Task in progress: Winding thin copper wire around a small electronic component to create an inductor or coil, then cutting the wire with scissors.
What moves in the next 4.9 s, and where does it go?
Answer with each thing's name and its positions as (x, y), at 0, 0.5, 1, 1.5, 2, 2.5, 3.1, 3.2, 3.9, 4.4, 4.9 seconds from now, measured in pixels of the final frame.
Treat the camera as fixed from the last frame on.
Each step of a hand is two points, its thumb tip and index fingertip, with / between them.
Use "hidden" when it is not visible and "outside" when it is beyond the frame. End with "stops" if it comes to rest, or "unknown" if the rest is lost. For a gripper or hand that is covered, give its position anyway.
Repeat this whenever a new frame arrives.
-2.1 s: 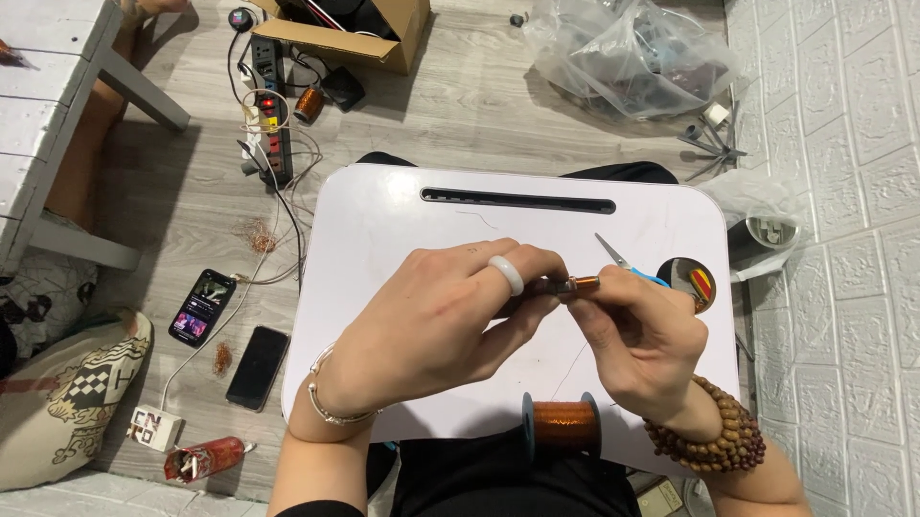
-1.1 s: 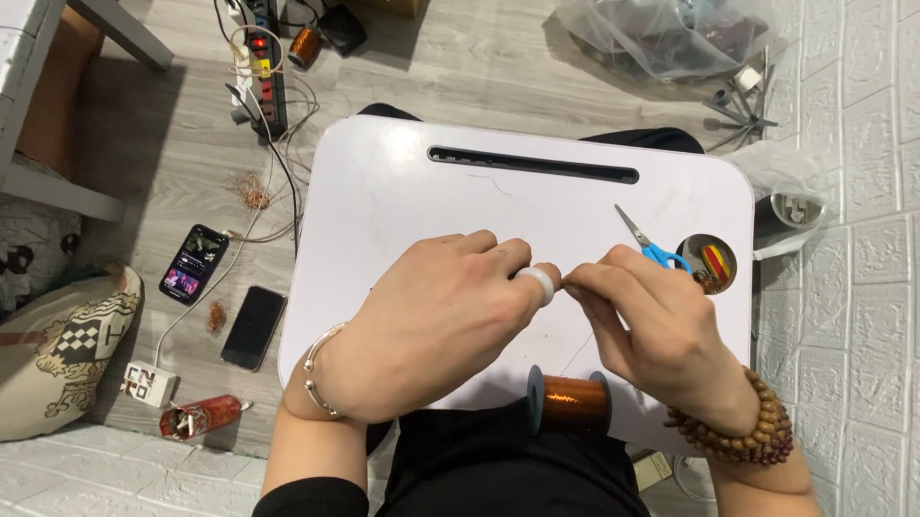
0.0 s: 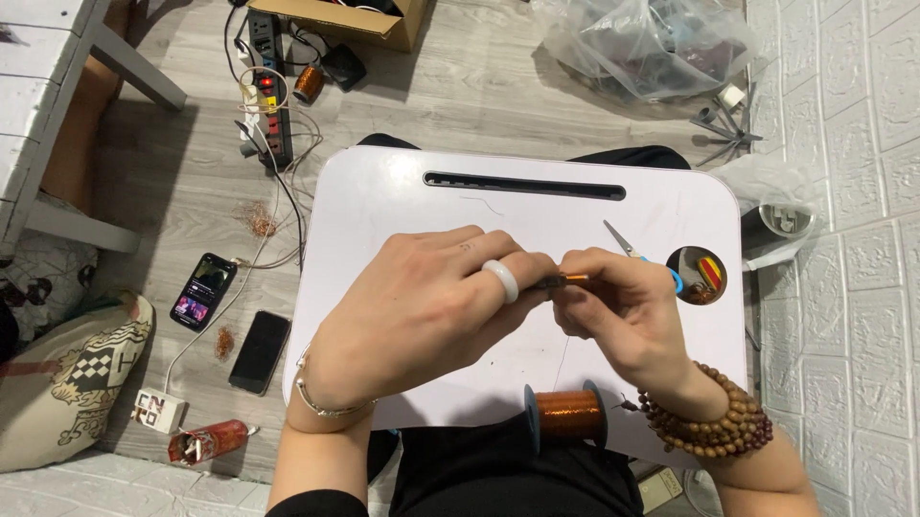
small rod-shaped component with copper coil: (561, 280) (562, 264) (562, 271) (551, 287) (552, 306) (556, 315) (576, 331) (577, 331) (579, 333) (582, 340) (582, 343)
thin copper wire strand: (565, 348) (553, 283) (555, 289) (562, 355) (562, 347) (561, 344) (562, 355) stops
left hand: (528, 295)/(537, 272) (529, 280)/(536, 260) (524, 290)/(536, 266) (502, 305)/(521, 287) (504, 314)/(516, 307) (502, 326)/(496, 328) (532, 329)/(559, 314) (537, 328)/(560, 313) (549, 324)/(553, 321) (535, 337)/(556, 328) (556, 334)/(535, 338)
right hand: (566, 299)/(550, 284) (556, 299)/(553, 298) (560, 306)/(557, 299) (562, 304)/(559, 294) (560, 304)/(559, 300) (563, 311)/(559, 306) (563, 319)/(567, 326) (565, 318)/(565, 324) (569, 320)/(567, 326) (571, 325)/(569, 334) (570, 328)/(568, 334)

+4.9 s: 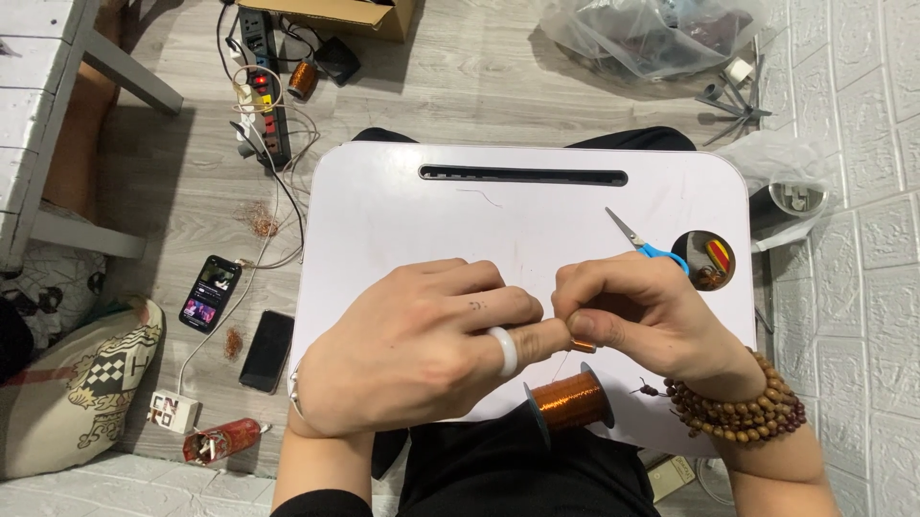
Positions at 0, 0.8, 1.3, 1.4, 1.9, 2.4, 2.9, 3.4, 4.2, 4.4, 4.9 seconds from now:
small rod-shaped component with copper coil: (581, 346) (580, 277) (574, 246) (577, 246) (572, 296) (589, 313) (583, 262) (573, 265) (565, 295) (565, 297) (586, 337)
thin copper wire strand: (563, 362) (576, 354) (577, 347) (577, 347) (599, 347) (590, 299) (591, 301) (590, 305) (591, 318) (593, 320) (598, 301)
left hand: (553, 337)/(532, 342) (560, 293)/(571, 270) (550, 262)/(566, 241) (554, 261)/(571, 237) (569, 329)/(563, 297) (572, 335)/(585, 332) (569, 283)/(584, 288) (560, 289)/(567, 304) (550, 321)/(556, 322) (547, 325)/(556, 326) (560, 362)/(557, 371)
right hand: (570, 328)/(568, 335) (586, 293)/(572, 279) (569, 283)/(564, 274) (573, 285)/(573, 275) (597, 305)/(587, 301) (601, 287)/(601, 286) (617, 334)/(613, 320) (608, 343)/(607, 337) (611, 357)/(610, 345) (613, 360)/(608, 348) (615, 287)/(610, 276)

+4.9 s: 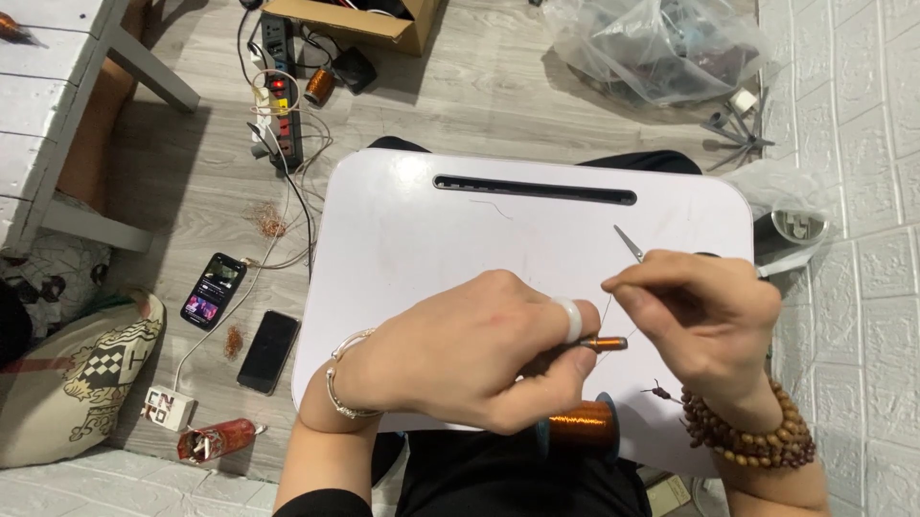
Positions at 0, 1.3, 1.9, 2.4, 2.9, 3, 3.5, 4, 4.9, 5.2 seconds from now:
small rod-shaped component with copper coil: (595, 345) (599, 283) (598, 301) (556, 300) (522, 293) (522, 294) (583, 328) (598, 294) (587, 288) (589, 303)
spool of copper wire with blue ends: (581, 427) (578, 404) (583, 379) (579, 377) (579, 428) (578, 438) (588, 395) (599, 356) (585, 396) (585, 390)
thin copper wire strand: (605, 312) (596, 297) (595, 316) (577, 294) (551, 273) (549, 273) (582, 313) (603, 311) (580, 346) (587, 324)
left hand: (569, 367)/(565, 377) (579, 302)/(567, 295) (573, 322)/(559, 328) (540, 323)/(549, 328) (513, 316)/(507, 341) (515, 316)/(505, 345) (567, 347)/(561, 357) (592, 314)/(582, 327) (568, 310)/(579, 325) (577, 319)/(581, 345)
right hand: (622, 299)/(617, 288) (612, 309)/(598, 293) (613, 316)/(594, 314) (602, 292)/(583, 300) (589, 269)/(571, 277) (585, 265)/(571, 270) (592, 323)/(588, 322) (615, 332)/(620, 321) (598, 316)/(593, 288) (603, 321)/(593, 321)

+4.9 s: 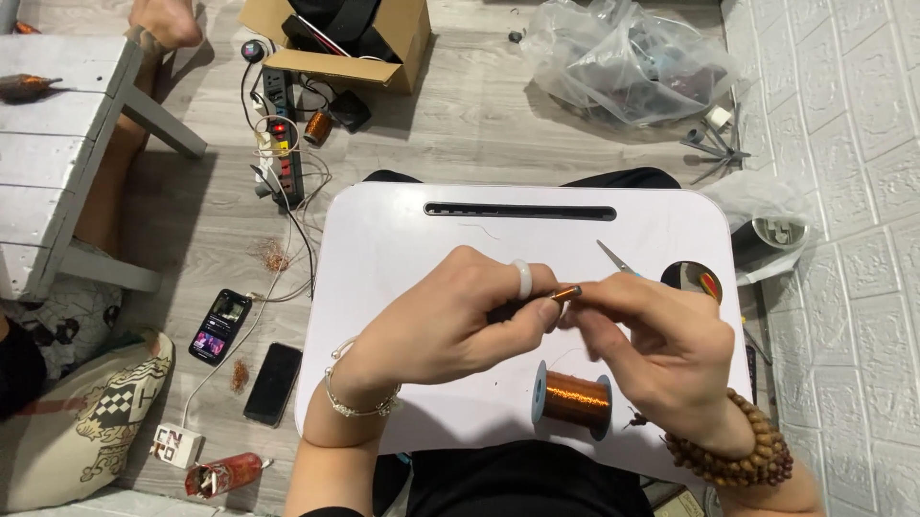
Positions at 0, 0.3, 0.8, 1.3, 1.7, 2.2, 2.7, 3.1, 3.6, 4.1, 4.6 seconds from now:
small rod-shaped component with copper coil: (561, 294) (568, 309) (552, 314) (544, 275) (551, 276) (547, 268) (547, 270) (570, 314) (581, 355) (577, 355) (561, 344)
thin copper wire strand: (563, 352) (570, 331) (567, 323) (572, 296) (573, 305) (565, 297) (567, 303) (584, 322) (585, 339) (583, 341) (567, 328)
left hand: (543, 315)/(556, 329) (551, 323)/(559, 348) (544, 342)/(548, 327) (540, 300)/(547, 283) (543, 297)/(552, 277) (539, 292)/(543, 265) (539, 292)/(543, 268) (544, 327)/(540, 316) (563, 373)/(520, 371) (557, 370)/(517, 371) (542, 360)/(516, 360)
right hand: (579, 322)/(572, 296) (584, 327)/(576, 327) (589, 322)/(579, 320) (589, 332)/(579, 322) (594, 339)/(590, 329) (585, 338)/(568, 334) (587, 350)/(572, 337) (595, 324)/(595, 315) (595, 315)/(590, 315) (593, 318)/(591, 321) (573, 307)/(570, 310)

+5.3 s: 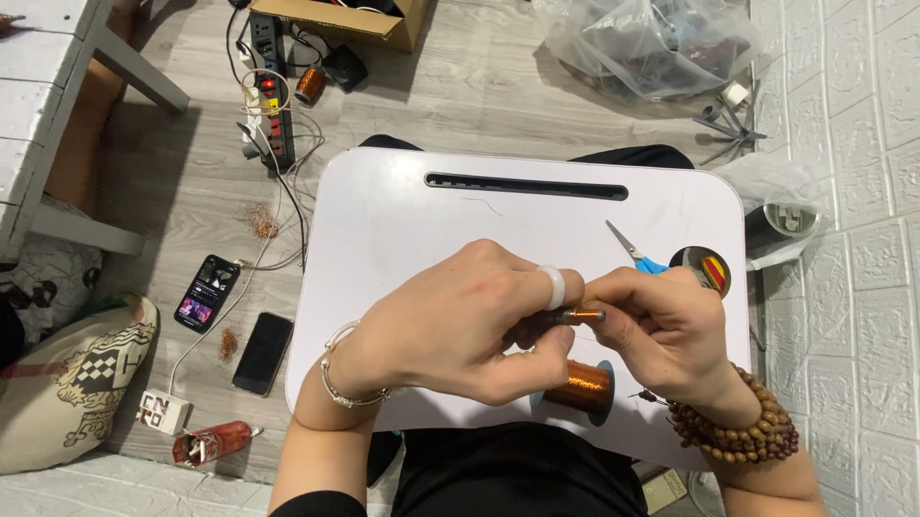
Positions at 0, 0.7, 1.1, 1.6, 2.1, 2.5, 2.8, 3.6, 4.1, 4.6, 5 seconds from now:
small rod-shaped component with copper coil: (569, 316) (572, 315) (571, 294) (592, 340) (537, 253) (553, 316) (572, 308) (559, 258) (534, 239) (522, 257) (545, 307)
thin copper wire strand: (584, 307) (579, 325) (582, 310) (588, 315) (558, 272) (564, 287) (570, 296) (583, 270) (560, 259) (570, 267) (583, 279)
left hand: (548, 344)/(547, 340) (554, 340)/(543, 342) (567, 316)/(574, 297) (578, 354)/(559, 347) (562, 294)/(563, 285) (548, 335)/(547, 323) (569, 320)/(555, 322) (548, 266)/(543, 270) (540, 260)/(542, 256) (526, 279)/(534, 265) (541, 327)/(552, 320)
right hand: (587, 318)/(575, 308) (585, 333)/(578, 324) (594, 336)/(589, 323) (595, 303)/(582, 308) (599, 303)/(588, 305) (576, 278)/(560, 258) (580, 304)/(574, 300) (613, 266)/(598, 281) (591, 288)/(575, 291) (610, 296)/(598, 297) (641, 270)/(619, 267)

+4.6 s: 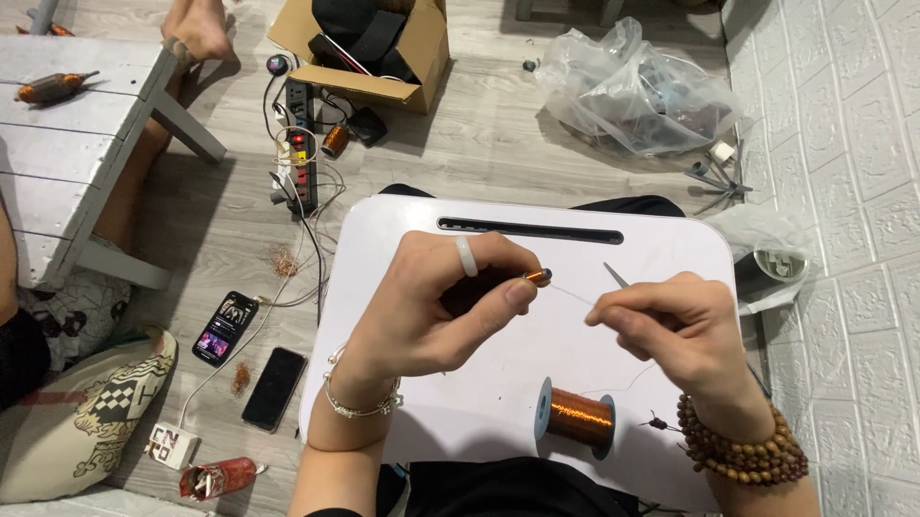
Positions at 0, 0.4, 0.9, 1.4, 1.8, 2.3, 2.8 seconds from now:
small rod-shaped component with copper coil: (528, 279) (548, 322) (539, 230) (523, 278) (596, 335) (611, 374) (614, 365)
thin copper wire strand: (572, 294) (584, 306) (589, 297) (566, 284) (585, 318) (601, 356) (601, 351)
left hand: (531, 297)/(539, 286) (545, 339)/(554, 334) (536, 245)/(545, 232) (519, 298)/(534, 283) (584, 348)/(586, 340) (593, 385)/(608, 369) (591, 375)/(574, 384)
right hand: (609, 322)/(598, 323) (636, 297)/(616, 295) (645, 365)/(631, 359) (598, 302)/(588, 301) (605, 343)/(593, 309) (608, 356)/(615, 340) (609, 350)/(615, 335)

